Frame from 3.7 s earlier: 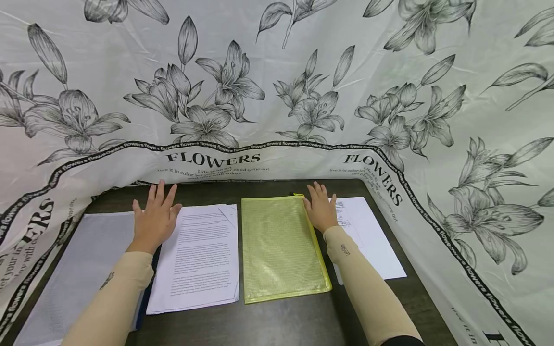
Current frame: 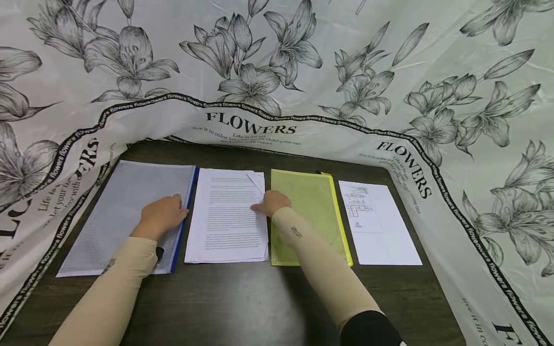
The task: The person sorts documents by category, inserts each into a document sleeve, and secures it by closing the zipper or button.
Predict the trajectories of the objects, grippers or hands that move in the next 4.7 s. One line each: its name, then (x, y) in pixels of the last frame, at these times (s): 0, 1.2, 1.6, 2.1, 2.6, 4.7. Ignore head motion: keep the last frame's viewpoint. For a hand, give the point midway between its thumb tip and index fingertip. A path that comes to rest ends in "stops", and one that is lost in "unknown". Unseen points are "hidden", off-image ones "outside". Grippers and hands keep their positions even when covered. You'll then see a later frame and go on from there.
stack of printed text pages: (229, 214) (227, 220) (227, 219) (226, 218) (225, 218) (242, 210)
clear mesh pouch with blue zipper: (134, 215) (134, 215) (134, 215) (134, 215) (134, 215) (150, 223)
left hand: (178, 211) (181, 220) (181, 222) (182, 220) (182, 221) (185, 217)
right hand: (256, 209) (255, 210) (254, 210) (254, 205) (258, 202) (263, 199)

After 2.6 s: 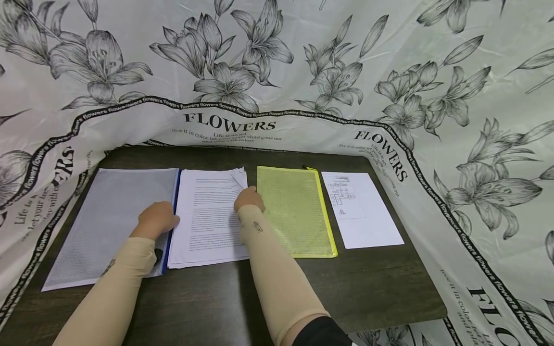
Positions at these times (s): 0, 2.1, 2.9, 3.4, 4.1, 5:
stack of printed text pages: (210, 217) (227, 207) (221, 215) (223, 220) (217, 211) (213, 208)
clear mesh pouch with blue zipper: (118, 224) (129, 226) (129, 227) (132, 226) stops
right hand: (242, 198) (247, 195) (241, 200) (241, 203) (235, 194) (231, 199)

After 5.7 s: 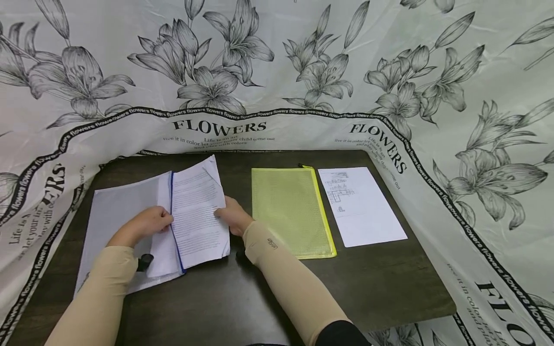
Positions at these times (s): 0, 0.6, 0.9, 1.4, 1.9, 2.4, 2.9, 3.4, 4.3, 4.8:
stack of printed text pages: (187, 215) (184, 226) (182, 226) (174, 229) (174, 228) (172, 229) (172, 229) (170, 229) (163, 231) (162, 231)
clear mesh pouch with blue zipper: (128, 235) (130, 239) (131, 240) (135, 240) (145, 237) stops
left hand: (163, 224) (168, 227) (170, 227) (174, 228) (180, 227) stops
right hand: (207, 207) (201, 215) (198, 218) (199, 218) (200, 217) (199, 219) (206, 219) (204, 218) (199, 223) (197, 224)

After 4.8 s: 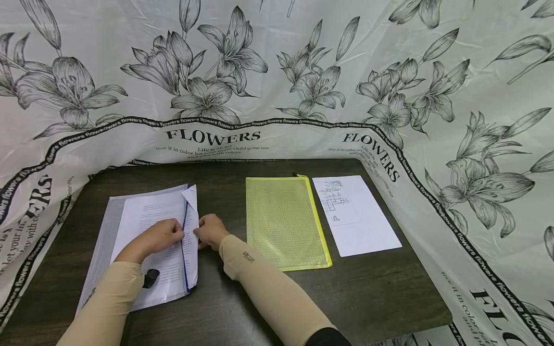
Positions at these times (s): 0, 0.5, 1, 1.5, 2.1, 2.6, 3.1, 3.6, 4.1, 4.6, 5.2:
clear mesh pouch with blue zipper: (139, 246) (142, 246) (143, 246) (144, 246) (149, 249) (154, 250) (155, 249) (156, 250) (156, 249) (155, 248) (151, 249)
left hand: (175, 237) (177, 238) (179, 238) (179, 237) (180, 238) (186, 238) (187, 239) (185, 239) (186, 238) (184, 239) (180, 241)
right hand: (190, 234) (190, 234) (189, 236) (191, 237) (196, 236) (196, 235) (192, 233) (192, 231) (192, 233) (195, 226) (200, 190)

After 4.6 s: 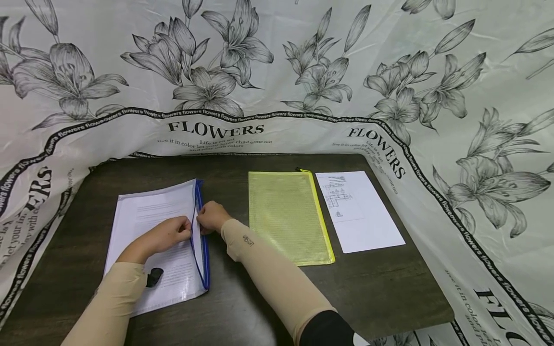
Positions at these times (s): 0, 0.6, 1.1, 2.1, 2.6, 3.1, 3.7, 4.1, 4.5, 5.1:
stack of printed text pages: (156, 242) (153, 243) (152, 243) (156, 243) (156, 243) (156, 243) (167, 247) stops
clear mesh pouch with blue zipper: (157, 243) (153, 244) (155, 244) (157, 244) (158, 244) (160, 246) (167, 247) stops
left hand: (186, 235) (182, 236) (182, 236) (189, 232) (189, 229) (187, 187) (194, 180) (195, 181) (192, 182) (190, 184)
right hand: (197, 221) (202, 184) (198, 186) (199, 189) (200, 189) (201, 187) (200, 187) (201, 187) (201, 196) (202, 194)

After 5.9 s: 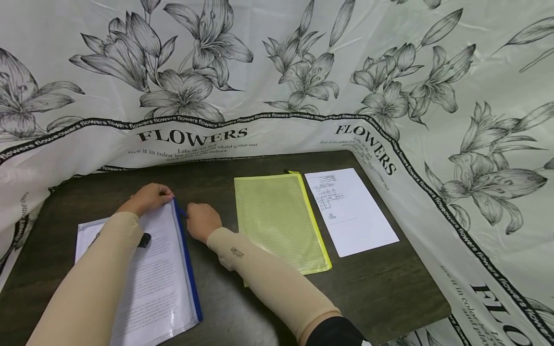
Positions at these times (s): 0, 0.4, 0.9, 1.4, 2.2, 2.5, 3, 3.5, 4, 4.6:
right hand: (185, 219) (185, 223) (188, 228) (190, 234) (190, 238) (191, 239) (195, 244) (196, 251) (197, 256) (202, 263)

